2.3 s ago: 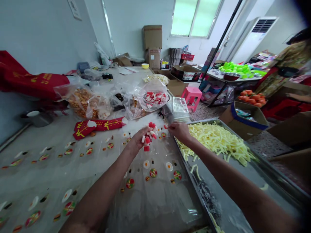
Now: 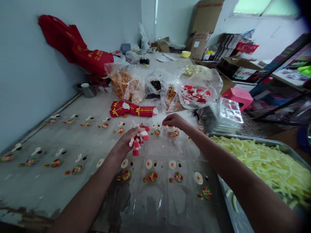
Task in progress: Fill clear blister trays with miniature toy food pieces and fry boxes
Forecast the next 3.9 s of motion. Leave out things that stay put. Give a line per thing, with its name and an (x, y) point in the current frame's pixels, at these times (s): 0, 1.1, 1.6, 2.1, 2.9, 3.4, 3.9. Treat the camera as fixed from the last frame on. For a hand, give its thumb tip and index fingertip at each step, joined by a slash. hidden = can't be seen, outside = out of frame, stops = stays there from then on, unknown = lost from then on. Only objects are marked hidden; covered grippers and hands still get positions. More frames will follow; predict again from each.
bunch of red and white toy popsicles: (139, 138) (120, 145) (123, 149) (109, 146) (87, 142) (74, 138) (65, 140)
left hand: (143, 128)/(145, 129) (128, 133)/(132, 134) (128, 135)/(130, 136) unknown
right hand: (163, 125)/(163, 125) (145, 129)/(145, 130) (131, 132)/(136, 135) (126, 125)/(129, 125) (109, 119)/(109, 121) (107, 121)/(109, 121) (62, 135)/(68, 134)

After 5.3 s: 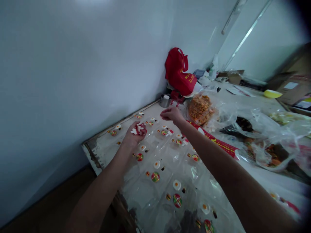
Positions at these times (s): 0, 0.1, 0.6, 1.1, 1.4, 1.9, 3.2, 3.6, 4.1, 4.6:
bunch of red and white toy popsicles: (139, 129) (136, 129) (137, 129) (128, 120) (119, 127) hidden (109, 145) (107, 147) (125, 145) (140, 143)
left hand: (141, 123)/(141, 123) (139, 122)/(139, 122) (139, 121)/(139, 121) (125, 114)/(127, 115) (120, 120)/(123, 120) unknown
right hand: (161, 115)/(161, 115) (161, 118)/(161, 118) (156, 120)/(158, 121) (146, 111)/(145, 109) (144, 114)/(142, 114) (123, 126)/(122, 122) (113, 130)/(119, 134) (132, 148)/(131, 149) (117, 145)/(115, 144) (137, 150)/(135, 149)

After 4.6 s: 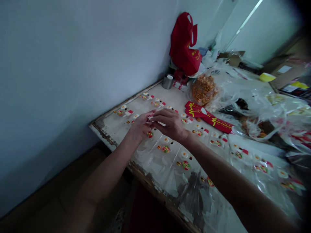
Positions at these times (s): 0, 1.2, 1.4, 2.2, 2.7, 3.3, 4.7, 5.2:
bunch of red and white toy popsicles: (150, 120) (164, 129) (170, 133) (180, 138) (198, 145) hidden hidden hidden
left hand: (154, 113)/(155, 109) (166, 123)/(165, 118) (170, 125)/(170, 123) (183, 134)/(181, 129) (203, 151)/(195, 134) (225, 147)/(219, 140) outside unknown
right hand: (153, 123)/(151, 123) (186, 148)/(185, 150) (175, 155)/(175, 156) (211, 150)/(209, 151) (209, 150)/(207, 150) (225, 174)/(226, 174) outside outside

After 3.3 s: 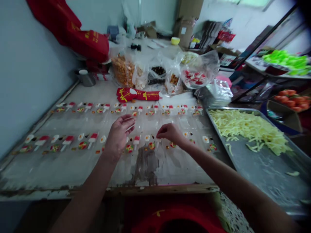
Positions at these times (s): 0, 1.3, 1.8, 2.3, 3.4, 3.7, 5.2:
small bunch of red and white toy popsicles: hidden hidden hidden (196, 79) (167, 124) (173, 126) (225, 129)
left hand: (136, 122)/(133, 118) (205, 80)/(204, 77) unknown
right hand: (158, 137)/(159, 136) (243, 133)/(241, 131) (242, 130)/(240, 129) (249, 125)/(244, 126) (182, 135)/(182, 134) (180, 134)/(182, 133) (237, 133)/(233, 134)

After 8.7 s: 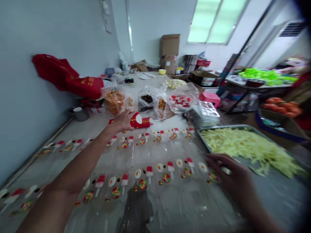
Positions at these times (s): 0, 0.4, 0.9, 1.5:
stack of red fry boxes: (135, 121) (189, 144) (191, 141) (191, 141)
red fry box: hidden (204, 148) (268, 151) (218, 135)
left hand: (134, 130)/(137, 113) (205, 159)/(210, 140) (237, 165)/(237, 136) (222, 142)/(215, 129)

